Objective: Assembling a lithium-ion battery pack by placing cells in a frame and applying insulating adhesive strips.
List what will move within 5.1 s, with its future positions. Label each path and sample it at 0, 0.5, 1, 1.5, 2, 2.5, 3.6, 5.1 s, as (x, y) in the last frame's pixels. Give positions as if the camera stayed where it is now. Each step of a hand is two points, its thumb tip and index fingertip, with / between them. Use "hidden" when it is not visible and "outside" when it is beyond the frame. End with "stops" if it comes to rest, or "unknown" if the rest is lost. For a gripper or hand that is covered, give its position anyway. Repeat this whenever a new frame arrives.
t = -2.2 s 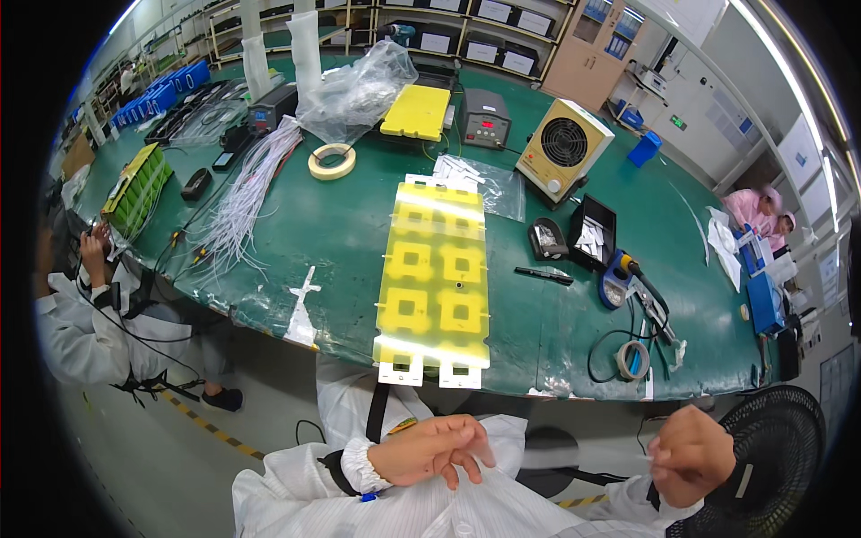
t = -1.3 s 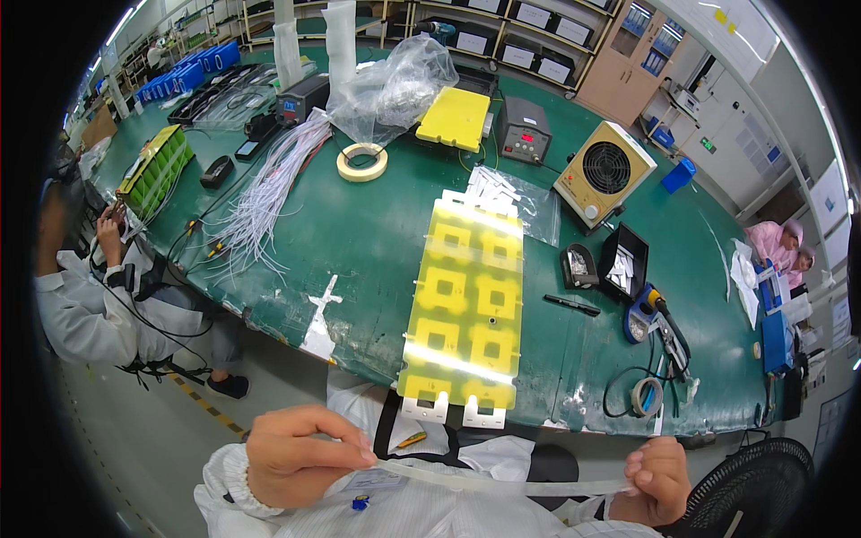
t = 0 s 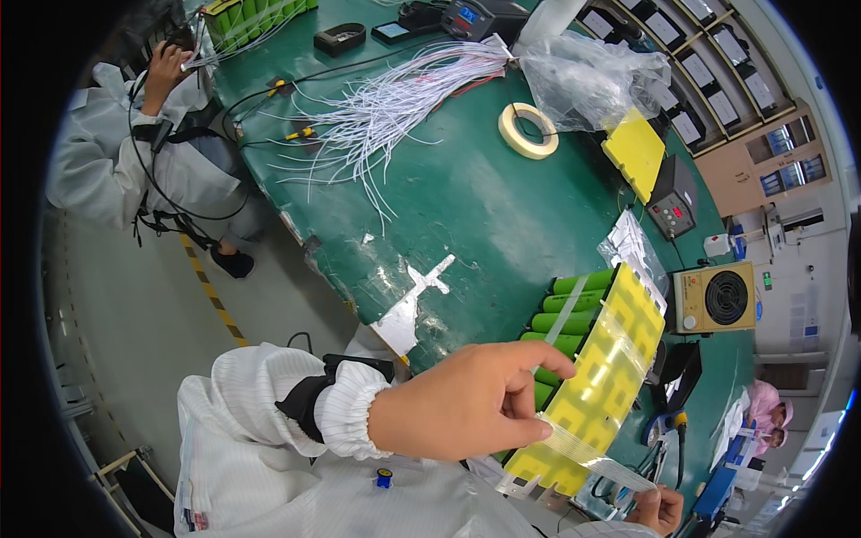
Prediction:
clear fiber tape strip: (581, 452) (568, 454) (566, 455) (568, 456) (564, 454) (563, 454) (557, 453) (521, 435)
left hand: (543, 438)/(561, 373) (530, 425)/(530, 384) (522, 425)/(524, 384) (526, 427)/(531, 386) (523, 427)/(528, 386) (522, 426)/(527, 384) (512, 420)/(515, 380) (459, 390)/(461, 336)
right hand: (650, 490)/(649, 495) (631, 485)/(632, 493) (637, 484)/(638, 494) (642, 487)/(641, 497) (637, 485)/(636, 497) (636, 486)/(635, 496) (619, 479)/(619, 489) (574, 461)/(573, 464)

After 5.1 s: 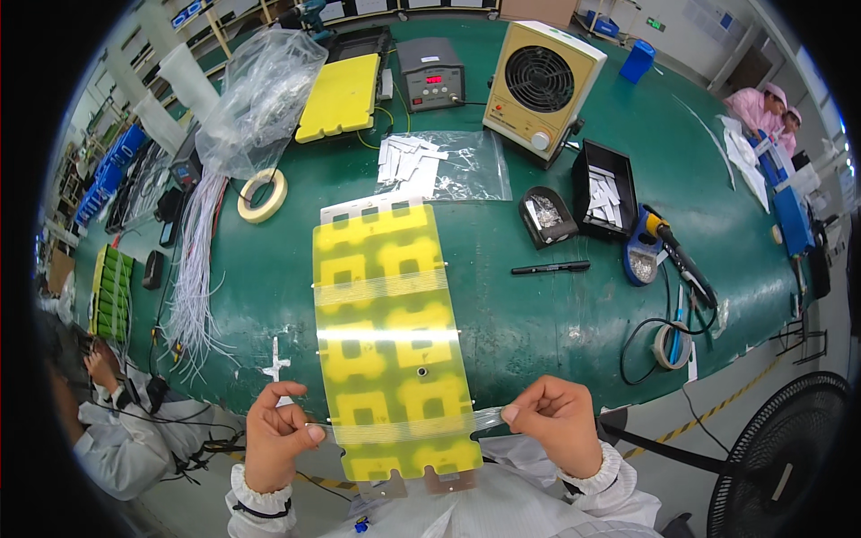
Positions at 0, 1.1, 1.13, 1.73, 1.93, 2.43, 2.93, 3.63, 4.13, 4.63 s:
clear fiber tape strip: (404, 430) (391, 440) (391, 440) (393, 433) (391, 434) (384, 429) (363, 424) (370, 444) (376, 457) (375, 431)
left hand: (318, 431)/(300, 391) (306, 432)/(289, 394) (306, 431)/(290, 393) (309, 426)/(294, 388) (309, 425)/(294, 386) (304, 421)/(289, 381) (297, 414)/(276, 372) (293, 423)/(280, 385) (297, 428)/(286, 390) (311, 423)/(291, 372)
right hand: (505, 410)/(513, 411) (490, 419)/(485, 423) (490, 418)/(485, 422) (490, 411)/(486, 416) (488, 408)/(485, 414) (477, 407)/(472, 412) (457, 412)/(456, 412) (472, 420)/(475, 425) (492, 426)/(490, 423) (461, 415)/(456, 416)

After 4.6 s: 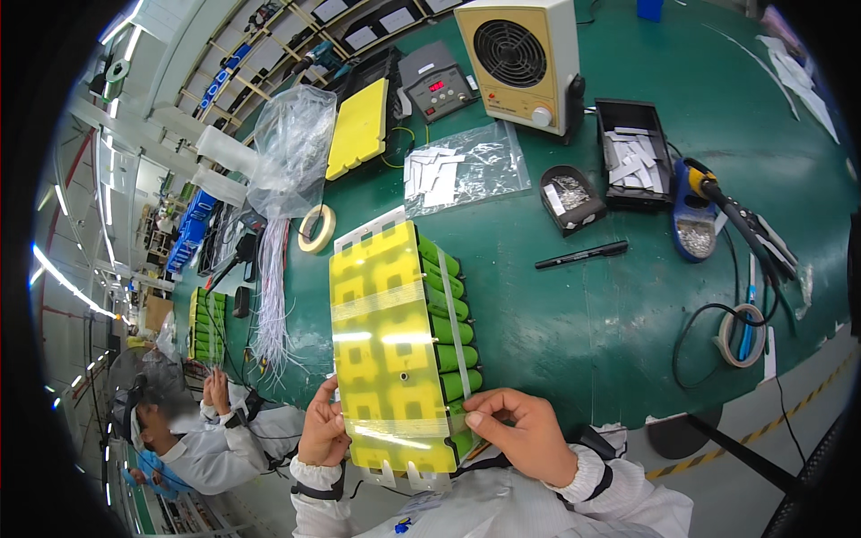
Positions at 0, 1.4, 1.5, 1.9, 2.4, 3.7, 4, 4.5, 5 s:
clear fiber tape strip: (398, 428) (402, 426) (397, 426) (423, 421) (479, 412) (498, 406) (493, 407) (369, 430) (375, 434)
left hand: (347, 418)/(343, 376) (362, 413)/(360, 375) (366, 411)/(365, 374) (380, 416)/(382, 377) (389, 415)/(398, 372) (411, 422)/(403, 410) (407, 423)/(398, 410) (351, 469)/(386, 408) (347, 479)/(373, 414)
right hand: (471, 418)/(473, 419) (476, 417)/(503, 393) (478, 417)/(505, 392) (558, 366)/(568, 366) (600, 357)/(604, 363) (622, 356)/(614, 352) (617, 353)/(606, 348) (572, 448)/(544, 376) (498, 466)/(504, 408)

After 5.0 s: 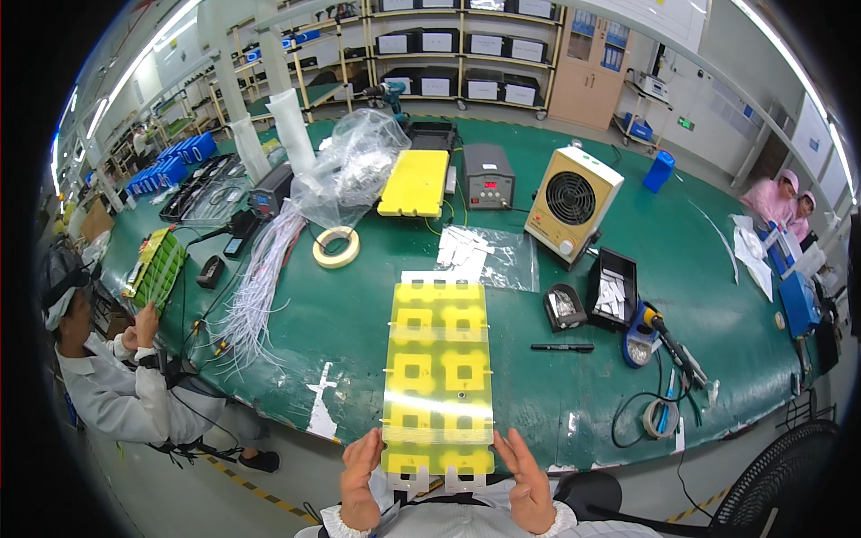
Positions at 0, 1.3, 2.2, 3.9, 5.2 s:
left hand: (350, 488)/(369, 432) (347, 409)/(361, 410) (327, 454)/(346, 445) (432, 504)/(412, 449) (416, 461)/(396, 413)
right hand: (501, 482)/(508, 437) (498, 474)/(490, 436) (604, 304)/(603, 297) (508, 451)/(502, 436) (437, 486)/(417, 477)

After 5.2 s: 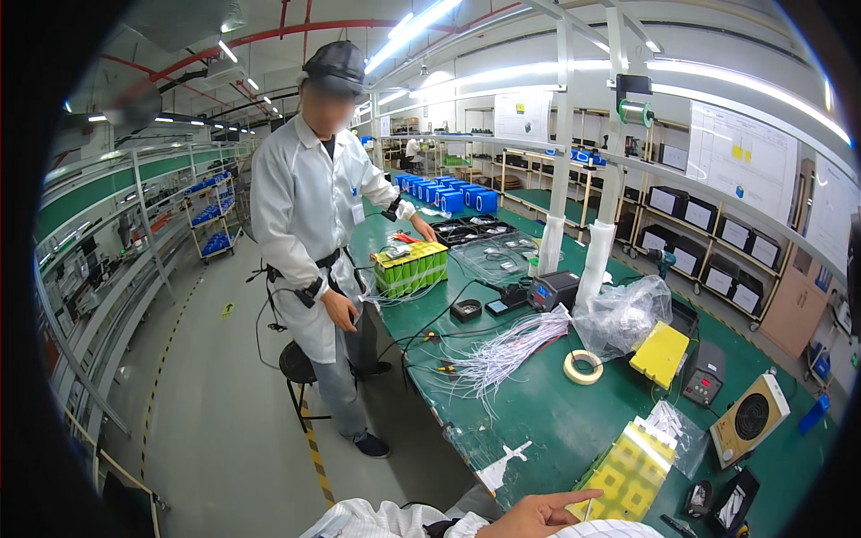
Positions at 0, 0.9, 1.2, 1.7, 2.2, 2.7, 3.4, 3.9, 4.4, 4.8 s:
left hand: (575, 531)/(596, 494) outside/(602, 502) outside/(597, 513) outside/(596, 525) outside/(602, 529) outside/(596, 525) outside/(591, 527) outside/(593, 526) outside/(596, 524) outside/(590, 531)
right hand: outside/(595, 532) outside/(596, 537) outside outside outside outside outside outside outside outside

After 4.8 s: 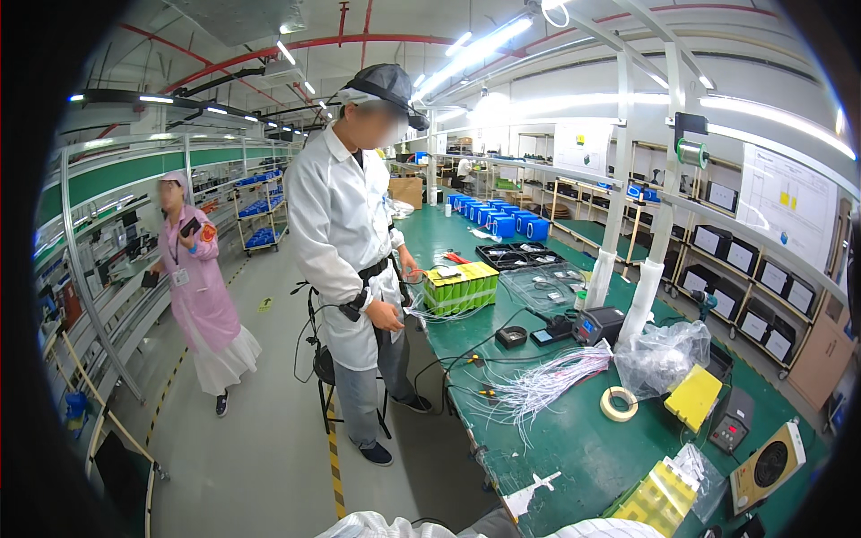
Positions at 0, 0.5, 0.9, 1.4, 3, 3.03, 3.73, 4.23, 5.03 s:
left hand: outside outside outside outside/(560, 536) outside outside outside outside outside

